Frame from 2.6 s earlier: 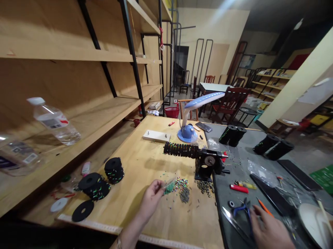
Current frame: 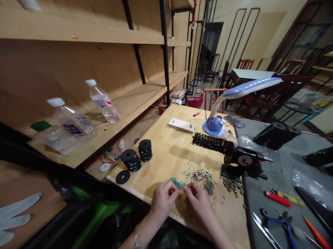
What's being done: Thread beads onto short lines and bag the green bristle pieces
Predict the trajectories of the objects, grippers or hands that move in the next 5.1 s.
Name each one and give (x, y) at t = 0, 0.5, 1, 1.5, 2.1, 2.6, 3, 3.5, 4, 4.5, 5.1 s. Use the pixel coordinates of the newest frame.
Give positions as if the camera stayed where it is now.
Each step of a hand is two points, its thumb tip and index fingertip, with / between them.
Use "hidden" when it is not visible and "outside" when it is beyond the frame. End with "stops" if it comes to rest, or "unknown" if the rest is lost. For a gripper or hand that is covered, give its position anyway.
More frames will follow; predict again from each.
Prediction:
small clear bag of green bristle pieces: (177, 184) (175, 182) (178, 187) (179, 191) (172, 184) (169, 180) (170, 182) (170, 182) (171, 183) (172, 183) (173, 187)
left hand: (179, 189)/(175, 196) (176, 181)/(172, 190) (177, 182)/(174, 192) (184, 203)/(186, 189) (181, 191)/(177, 184) (179, 184)/(174, 178) (180, 185)/(175, 180) (180, 185)/(175, 181) (181, 185)/(176, 181) (182, 186)/(178, 183) (183, 190)/(178, 186)
right hand: (184, 186)/(185, 193) (186, 191)/(186, 196) (183, 197)/(179, 198) (185, 198)/(178, 197) (190, 180)/(188, 182) (192, 176)/(194, 179) (190, 177)/(190, 179) (188, 177)/(187, 179) (201, 183)/(203, 187) (203, 205)/(202, 203) (201, 202)/(201, 207)

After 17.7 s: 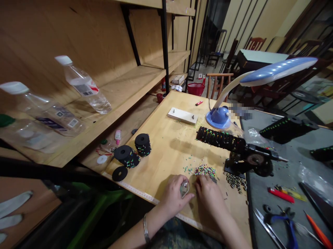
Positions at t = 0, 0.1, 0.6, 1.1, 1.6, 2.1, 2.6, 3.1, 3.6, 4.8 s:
small clear bag of green bristle pieces: (184, 188) (184, 188) (185, 187) (184, 188) (185, 187) (179, 182) (180, 182) (178, 181) (179, 181) (175, 183)
left hand: (189, 194)/(187, 185) (189, 194)/(187, 186) (186, 191)/(188, 185) (189, 194)/(187, 186) (186, 191)/(187, 185) (185, 187)/(182, 180) (183, 186)/(183, 179) (183, 186)/(181, 179) (180, 186)/(181, 179) (180, 187)/(178, 181)
right hand: (200, 183)/(197, 183) (200, 183)/(197, 184) (192, 186)/(190, 188) (195, 183)/(193, 184) (191, 185)/(190, 187) (192, 175)/(190, 175) (190, 175)/(188, 176) (190, 180)/(187, 179) (189, 178)/(187, 181) (187, 166)/(183, 168)

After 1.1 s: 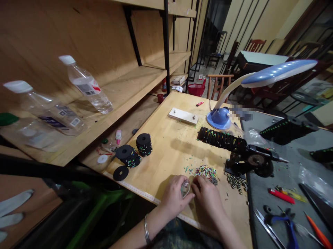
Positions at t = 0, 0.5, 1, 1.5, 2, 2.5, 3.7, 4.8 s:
small clear bag of green bristle pieces: (185, 188) (186, 188) (180, 182) (181, 182) (179, 181) (179, 181) (176, 183) (175, 183)
left hand: (189, 194)/(188, 186) (187, 191)/(188, 185) (185, 187)/(183, 181) (184, 187)/(184, 180) (184, 186)/(182, 179) (181, 186)/(182, 179) (180, 187)/(179, 181) (178, 186)/(178, 180)
right hand: (196, 184)/(194, 184) (192, 185)/(190, 188) (192, 175)/(191, 175) (191, 175)/(189, 177) (191, 180)/(188, 180) (190, 179)/(188, 182) (188, 166)/(183, 168) (194, 169)/(193, 171)

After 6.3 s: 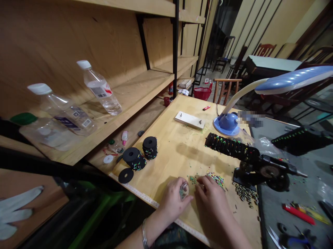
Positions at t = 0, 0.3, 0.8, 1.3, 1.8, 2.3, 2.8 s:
small clear bag of green bristle pieces: (184, 190) (182, 190) (182, 191) (183, 191) (185, 190) (179, 187) (169, 185)
left hand: (188, 195)/(186, 189) (187, 196)/(185, 189) (186, 195)/(185, 188) (184, 194)/(185, 188) (185, 192)/(187, 187) (185, 191)/(183, 185) (175, 189)/(174, 183)
right hand: (199, 185)/(196, 183) (196, 183)/(192, 182) (195, 180)/(191, 181) (195, 181)/(190, 180) (193, 190)/(189, 192) (186, 172)/(183, 172) (172, 151)/(170, 151)

